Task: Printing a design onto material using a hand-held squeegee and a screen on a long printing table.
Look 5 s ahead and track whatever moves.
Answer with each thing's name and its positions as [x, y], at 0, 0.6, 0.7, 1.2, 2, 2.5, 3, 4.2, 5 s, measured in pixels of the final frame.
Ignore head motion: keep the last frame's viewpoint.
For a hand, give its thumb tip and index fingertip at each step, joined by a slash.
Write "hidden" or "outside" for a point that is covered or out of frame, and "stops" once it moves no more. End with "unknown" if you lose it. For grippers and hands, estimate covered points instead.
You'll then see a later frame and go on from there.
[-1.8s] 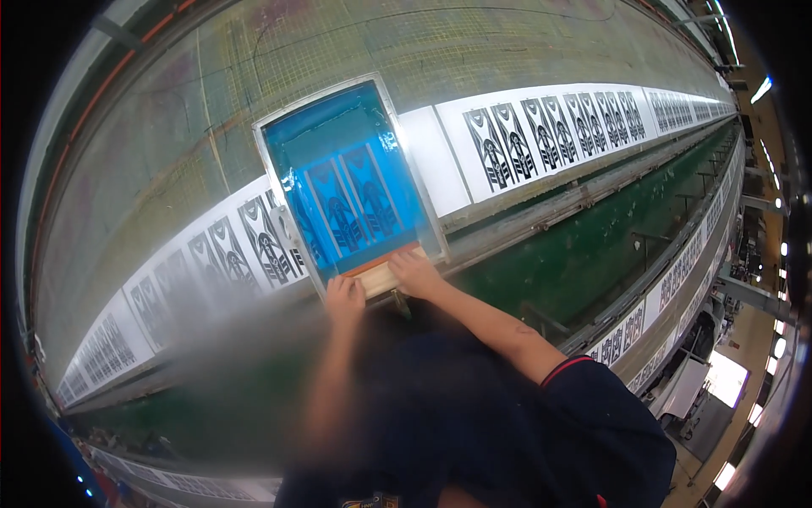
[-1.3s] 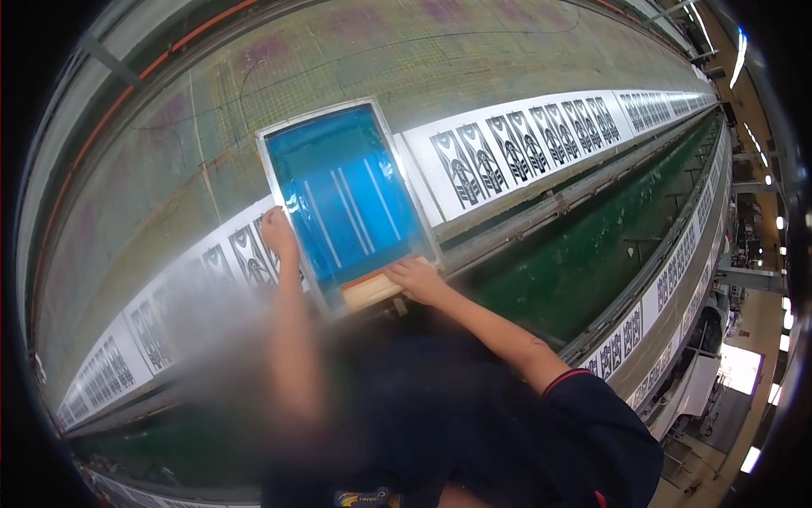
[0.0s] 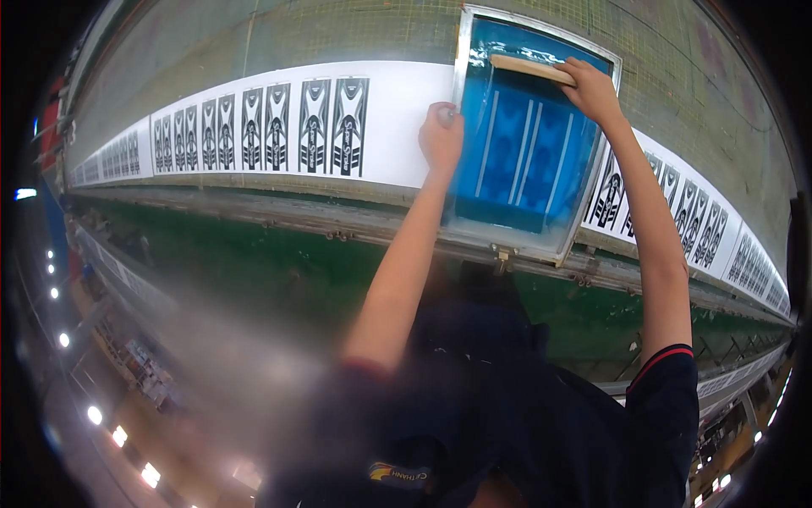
metal-framed blue printing screen: [529, 142] [530, 142] [530, 142] [530, 142] [530, 142] [530, 142] [530, 142] [413, 121] [352, 103]
wooden squeegee with orange blade: [538, 71] [546, 76] [547, 79] [528, 152] [521, 154] [528, 119] [510, 211] [410, 210] [333, 152]
left hand: [456, 116]/[452, 110] [506, 46]/[495, 40] [515, 51]/[506, 51] [485, 132]/[490, 135] [475, 127]/[475, 139] [481, 94]/[488, 102] [467, 197]/[476, 197] [348, 74]/[350, 73] [286, 96]/[292, 93]
right hand: [561, 84]/[557, 67] [586, 96]/[589, 80] [582, 94]/[587, 81] [560, 178]/[568, 158] [561, 169]/[565, 158] [561, 141]/[568, 123] [542, 229]/[552, 216] [445, 239]/[440, 213] [360, 155]/[358, 141]

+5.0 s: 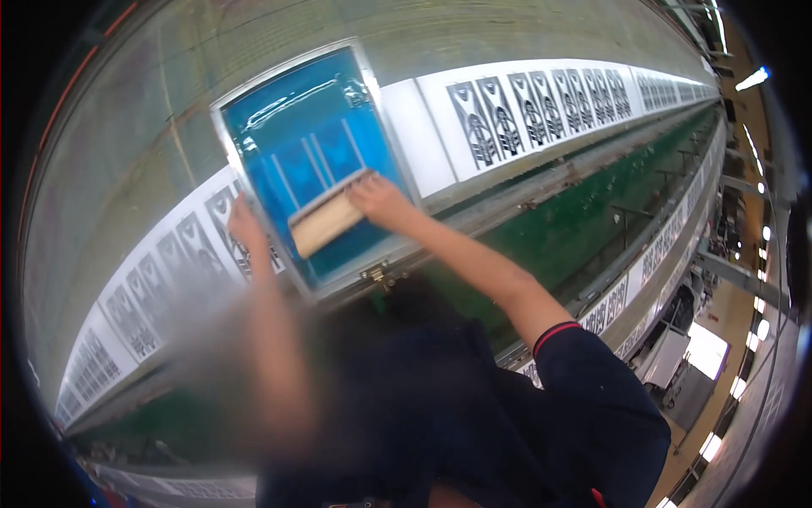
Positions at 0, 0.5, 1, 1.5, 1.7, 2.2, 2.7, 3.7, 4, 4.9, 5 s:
metal-framed blue printing screen: [317, 165] [317, 166] [317, 166] [317, 166] [320, 166] [427, 116] [523, 96] [516, 105] stops
wooden squeegee with orange blade: [332, 216] [278, 123] [344, 227] [364, 259] [351, 261] [441, 215] [542, 180] [487, 43] [510, 83] [499, 51] [510, 92]
left hand: [239, 199]/[241, 195] [233, 141]/[236, 133] [314, 240]/[317, 235] [303, 246]/[297, 238] [214, 215]/[215, 206] [325, 132]/[331, 129] [460, 101]/[459, 102] [473, 42]/[464, 46] [499, 79]/[495, 83] [484, 45]/[479, 51] [499, 88]/[496, 91]
right hand: [361, 202]/[352, 192] [308, 105]/[300, 99] [374, 231]/[366, 211] [392, 261]/[382, 243] [369, 260]/[361, 248] [465, 214]/[454, 193] [557, 179]/[549, 165] [504, 46]/[504, 38] [517, 92]/[518, 77] [506, 59]/[508, 46] [519, 100]/[519, 85]

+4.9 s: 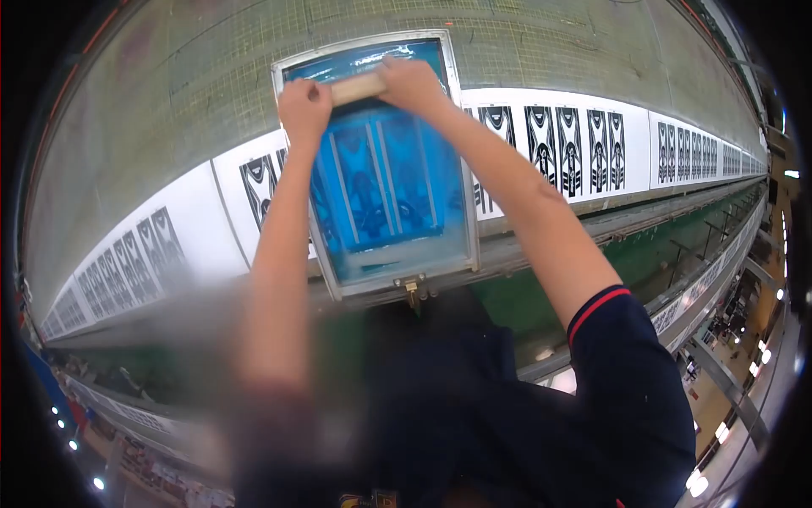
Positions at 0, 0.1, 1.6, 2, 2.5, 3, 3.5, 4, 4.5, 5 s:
metal-framed blue printing screen: [381, 165] [381, 165] [472, 138] [473, 145] [473, 145] [473, 145] [473, 145] [473, 145] [542, 137] [526, 140]
wooden squeegee with orange blade: [357, 88] [365, 151] [464, 98] [446, 62] [481, 203] [454, 131] [464, 181] [478, 235] [543, 240] [514, 91]
left hand: [322, 86]/[318, 95] [333, 151]/[332, 155] [383, 153]/[380, 148] [404, 67]/[395, 70] [451, 208]/[455, 202] [430, 129]/[422, 134] [439, 188]/[438, 183] [409, 171]/[396, 160] [464, 125]/[463, 123] [456, 138]/[460, 138]
right hand: [376, 95]/[380, 75] [392, 157]/[392, 135] [492, 114]/[487, 100] [467, 68]/[469, 57] [501, 205]/[499, 190] [475, 139]/[480, 125] [480, 189]/[482, 166] [497, 240]/[499, 232] [556, 245]/[553, 230] [531, 98]/[528, 88]

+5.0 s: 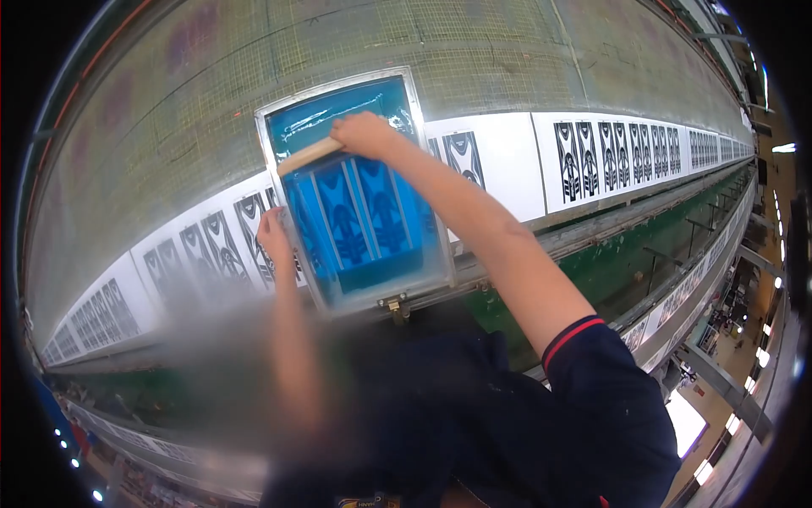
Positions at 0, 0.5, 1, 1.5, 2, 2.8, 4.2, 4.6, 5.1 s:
metal-framed blue printing screen: [354, 194] [361, 195] [361, 195] [361, 195] [361, 195] [431, 176] [445, 171] stops
wooden squeegee with orange blade: [322, 150] [352, 160] [382, 278] [333, 118] [380, 276] [456, 267] [447, 221] [451, 246] [418, 118]
left hand: [273, 213]/[282, 209] [313, 160]/[319, 162] [353, 275]/[352, 276] [299, 119]/[301, 123] [350, 282]/[353, 280] [354, 182]/[351, 179] [422, 230]/[418, 231] [423, 247]/[424, 245] [391, 111]/[388, 117]
right hand: [345, 150]/[342, 140] [368, 170]/[364, 153] [399, 275]/[395, 266] [349, 125]/[355, 105] [402, 280]/[401, 266] [475, 270]/[467, 255] [467, 227]/[470, 213] [469, 249]/[471, 236] [434, 128]/[439, 108]

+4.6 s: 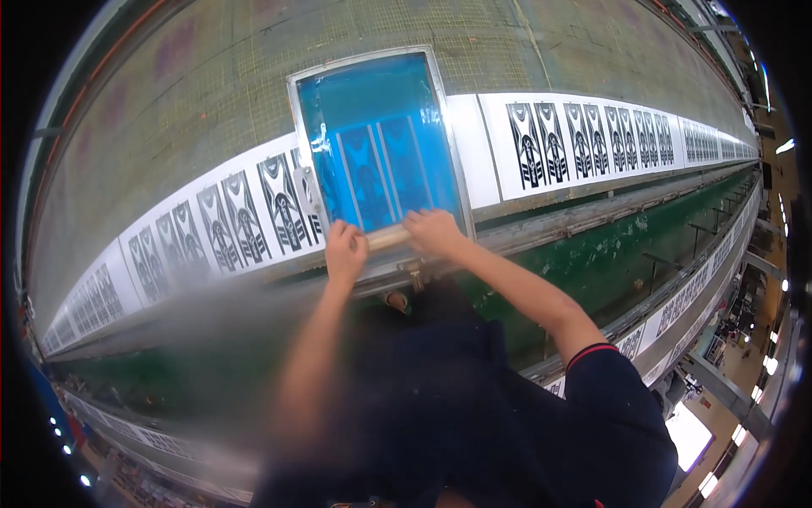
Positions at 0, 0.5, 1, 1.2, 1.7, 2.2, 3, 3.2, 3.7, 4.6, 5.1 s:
metal-framed blue printing screen: [379, 159] [379, 159] [379, 159] [379, 159] [430, 138] [513, 136] [525, 140] stops
wooden squeegee with orange blade: [388, 236] [353, 111] [396, 245] [393, 254] [446, 240] [531, 227] [510, 81] [509, 77] [517, 88] [538, 203] [509, 77]
left hand: [357, 237]/[358, 235] [324, 106]/[323, 112] [366, 249]/[368, 251] [351, 237]/[348, 235] [349, 121]/[346, 122] [459, 131]/[452, 130] [465, 132]/[458, 134] [482, 76]/[470, 77] [495, 83]/[492, 83] [520, 203]/[513, 206] [482, 68]/[480, 72]
right hand: [412, 240]/[411, 226] [371, 119]/[375, 100] [418, 252]/[415, 236] [419, 256]/[417, 248] [472, 246]/[460, 228] [549, 231]/[539, 211] [528, 85]/[523, 77] [523, 79]/[519, 72] [529, 93]/[534, 79] [559, 204]/[556, 192] [523, 82]/[530, 72]

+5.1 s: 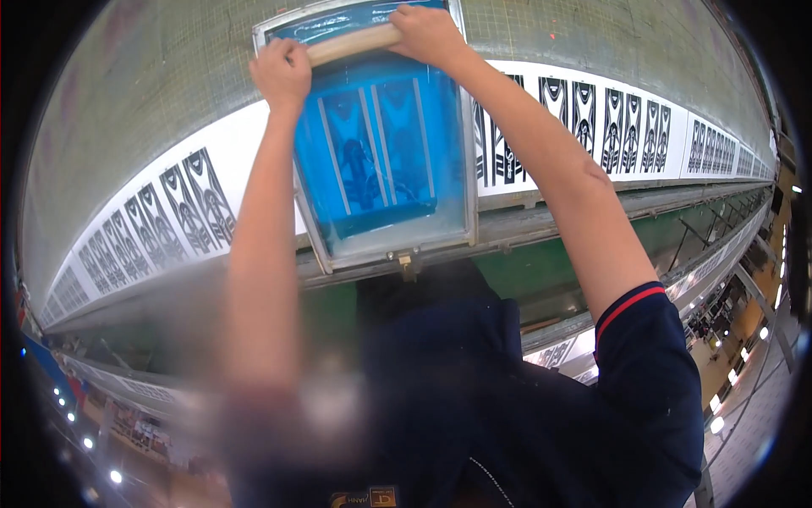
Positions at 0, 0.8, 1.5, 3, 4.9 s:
metal-framed blue printing screen: [374, 131] [374, 131] [465, 115] [483, 118] [508, 127]
wooden squeegee with orange blade: [353, 44] [394, 241] [471, 238] [481, 167] [495, 211]
left hand: [297, 48]/[302, 50] [359, 250]/[356, 242] [368, 113]/[365, 108] [451, 171]/[452, 168] [399, 89]/[390, 86]
right hand: [384, 45]/[398, 27] [429, 250]/[430, 235] [494, 250]/[489, 229] [493, 172]/[499, 156] [514, 219]/[508, 206]

